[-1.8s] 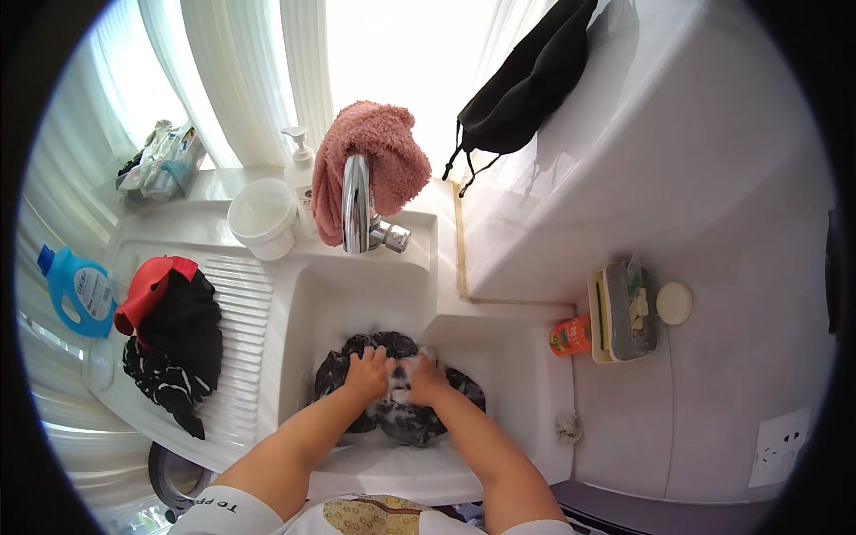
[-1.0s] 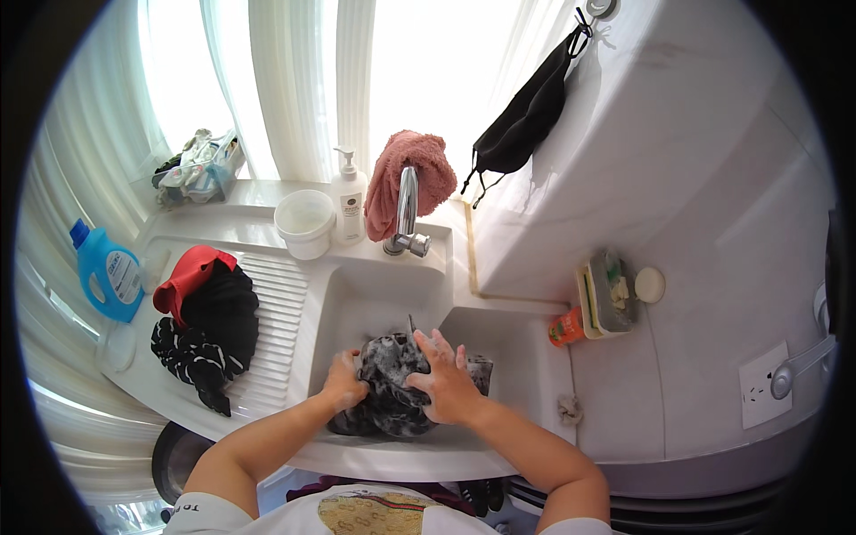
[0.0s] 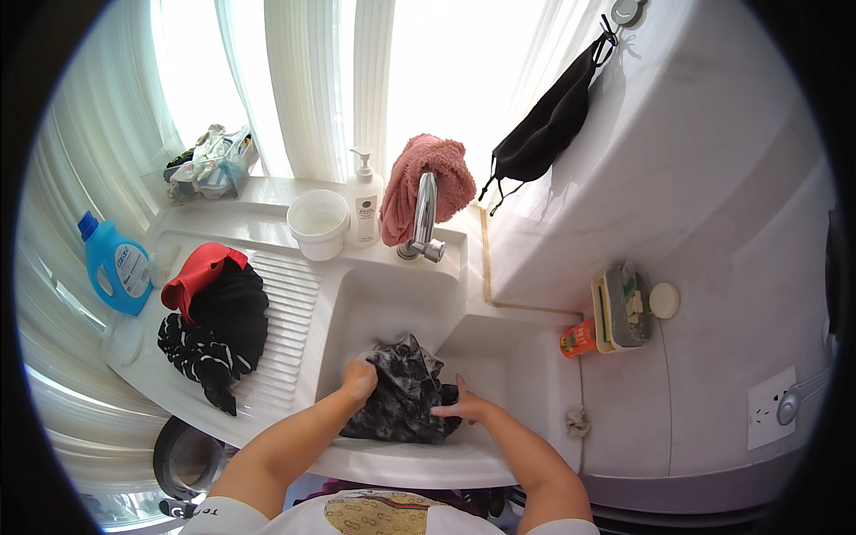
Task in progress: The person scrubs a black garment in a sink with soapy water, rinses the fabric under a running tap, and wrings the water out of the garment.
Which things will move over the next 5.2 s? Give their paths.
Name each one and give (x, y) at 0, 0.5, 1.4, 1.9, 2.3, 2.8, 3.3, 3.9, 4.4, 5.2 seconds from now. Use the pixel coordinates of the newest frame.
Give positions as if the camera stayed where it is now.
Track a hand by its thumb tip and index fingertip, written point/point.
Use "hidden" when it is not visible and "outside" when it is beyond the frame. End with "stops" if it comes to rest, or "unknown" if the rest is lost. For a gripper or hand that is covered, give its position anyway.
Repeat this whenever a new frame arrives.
black garment: (401, 392) (379, 394) (400, 385) (388, 387) (388, 395) (411, 408) (398, 401) stops
left hand: (373, 371)/(373, 365) (389, 391)/(376, 369) (361, 363)/(369, 375) (394, 390)/(382, 377) (386, 369)/(372, 371) (415, 412)/(405, 394) (397, 383)/(387, 382) (400, 373)/(387, 371) (394, 313)/(410, 324) (375, 329)/(395, 324)
right hand: (435, 405)/(449, 385) (365, 423)/(387, 362) (416, 365)/(427, 336) (385, 430)/(399, 410) (388, 403)/(400, 395) (407, 399)/(413, 382) (395, 425)/(406, 393) (399, 409)/(412, 382) (440, 241)/(449, 236) (386, 275)/(373, 283)

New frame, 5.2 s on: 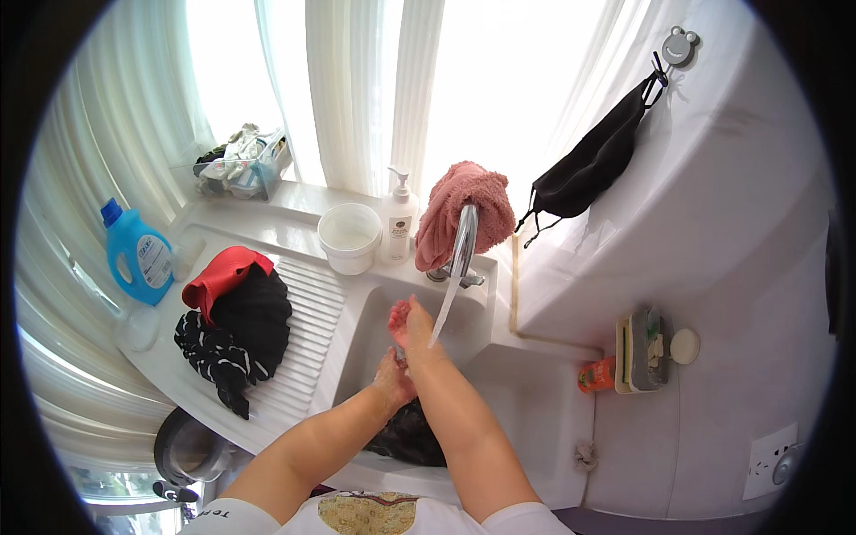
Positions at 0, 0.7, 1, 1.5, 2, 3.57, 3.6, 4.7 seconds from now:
black garment: (408, 435) (408, 435) (408, 435) (408, 435) (408, 435) (407, 415) (408, 416) (395, 414)
left hand: (396, 348)/(416, 344) (433, 335)/(437, 341) (391, 358)/(388, 362) (409, 338)/(426, 347) (493, 362)/(503, 366) (413, 406)/(393, 390) (416, 402)/(394, 386) (415, 433)/(414, 403)
right hand: (411, 295)/(397, 302) (442, 335)/(432, 342) (407, 359)/(400, 365) (441, 356)/(423, 350) (511, 377)/(501, 364) (427, 344)/(417, 350) (424, 342)/(414, 348) (422, 315)/(408, 318)

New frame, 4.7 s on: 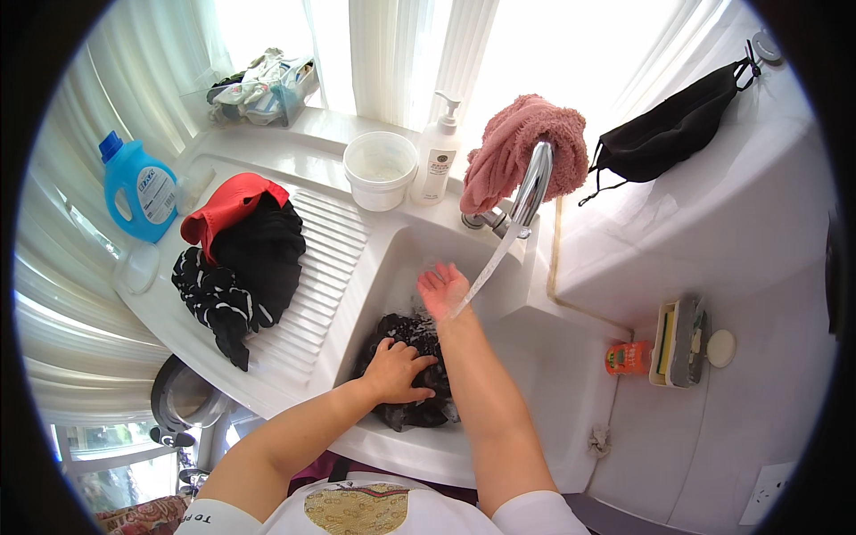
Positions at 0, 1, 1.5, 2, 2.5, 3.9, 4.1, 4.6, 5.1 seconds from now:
black garment: (412, 374) (419, 391) (416, 385) (417, 387) (420, 395) (421, 392) (425, 393) (429, 386) (430, 379)
left hand: (429, 394)/(431, 361) (423, 394)/(419, 368) (415, 325)/(405, 294) (420, 342)/(428, 315) (431, 373)/(434, 357) (418, 348)/(412, 338) (415, 372)/(399, 369) (423, 377)/(398, 376) (425, 348)/(419, 327)
right hand: (449, 264)/(433, 265) (433, 313)/(421, 319) (422, 329)/(417, 310) (431, 332)/(433, 312) (436, 376)/(436, 357) (412, 357)/(406, 340) (410, 358)/(409, 338) (426, 343)/(423, 329) (460, 349)/(460, 335)

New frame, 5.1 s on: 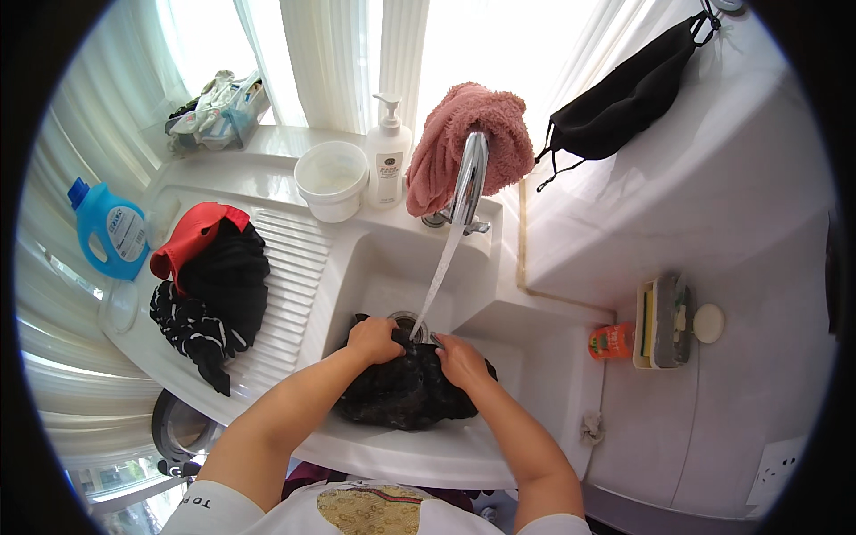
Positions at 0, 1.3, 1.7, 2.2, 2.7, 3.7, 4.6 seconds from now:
black garment: (408, 384) (422, 393) (404, 392) (416, 379) (411, 368) (458, 356) (411, 345)
left hand: (402, 352)/(395, 332) (408, 390)/(407, 364) (398, 380)/(389, 353) (411, 373)/(402, 333) (409, 332)/(400, 299) (429, 321)/(424, 312) (363, 289)/(352, 286)
right hand: (439, 349)/(437, 335) (425, 359)/(421, 352) (403, 404)/(412, 354) (399, 393)/(418, 352) (408, 344)/(421, 332) (455, 282)/(488, 281) (448, 310)/(448, 291)

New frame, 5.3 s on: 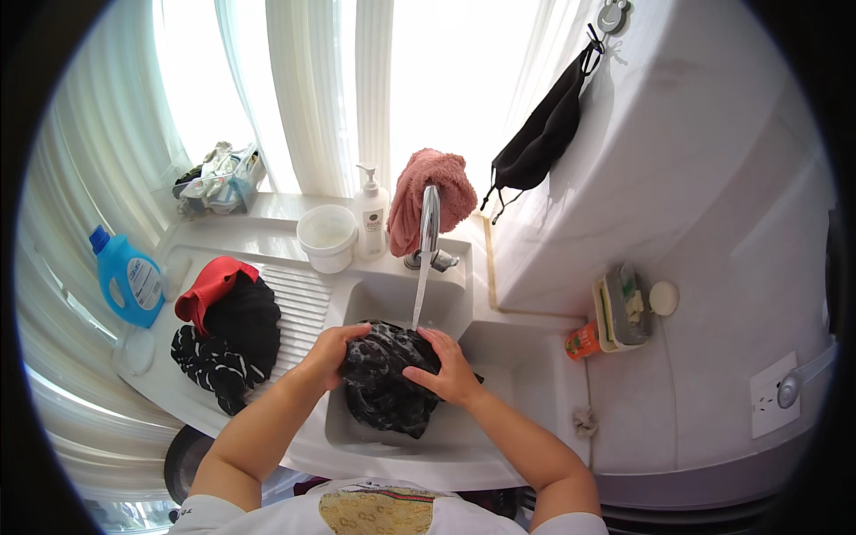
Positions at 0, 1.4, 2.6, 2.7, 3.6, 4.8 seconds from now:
black garment: (392, 374) (404, 386) (427, 381) (424, 380) (419, 381) (413, 375)
left hand: (366, 320)/(380, 333) (411, 366)/(411, 351) (379, 340)/(398, 345) (380, 347)/(390, 347) (382, 331)/(370, 342) (385, 334)/(384, 352)
right hand: (406, 372)/(425, 324) (427, 362)/(423, 324) (403, 384)/(398, 370) (395, 426)/(388, 401) (421, 357)/(420, 355) (449, 360)/(429, 339)

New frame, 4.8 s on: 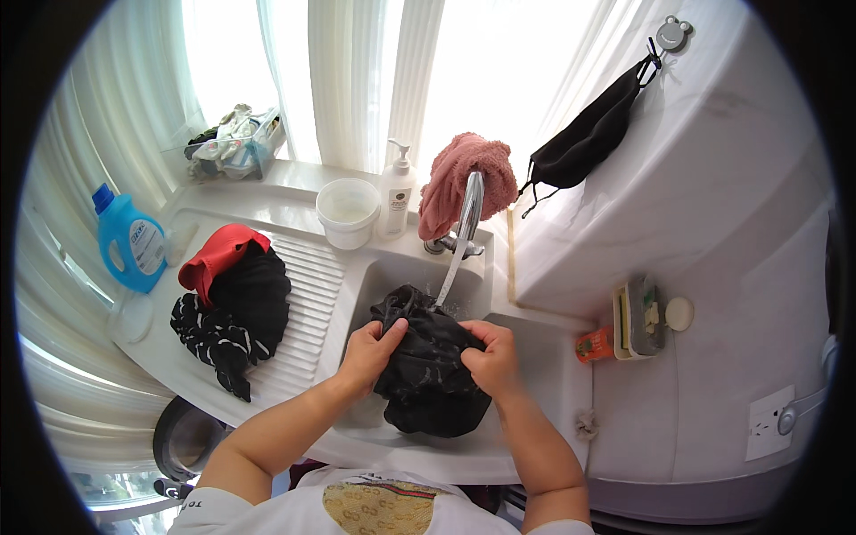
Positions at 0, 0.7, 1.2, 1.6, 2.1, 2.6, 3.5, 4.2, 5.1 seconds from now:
black garment: (428, 364) (430, 352) (395, 351) (422, 336) (407, 354) (410, 361) (407, 368) (396, 361) (403, 365)
left hand: (402, 319)/(399, 338) (417, 345)/(417, 280) (383, 312)/(398, 303) (382, 319)/(378, 285) (401, 347)/(410, 295) (394, 314)/(394, 306) (387, 299)/(390, 314) (385, 345)/(406, 301) (396, 328)/(400, 308)
right hand: (467, 352)/(449, 329) (478, 321)/(457, 299) (417, 376)/(420, 325) (475, 324)/(467, 296) (412, 361)/(416, 318) (450, 353)/(463, 308) (420, 347)/(428, 323) (412, 362)/(410, 323) (442, 347)/(441, 328)

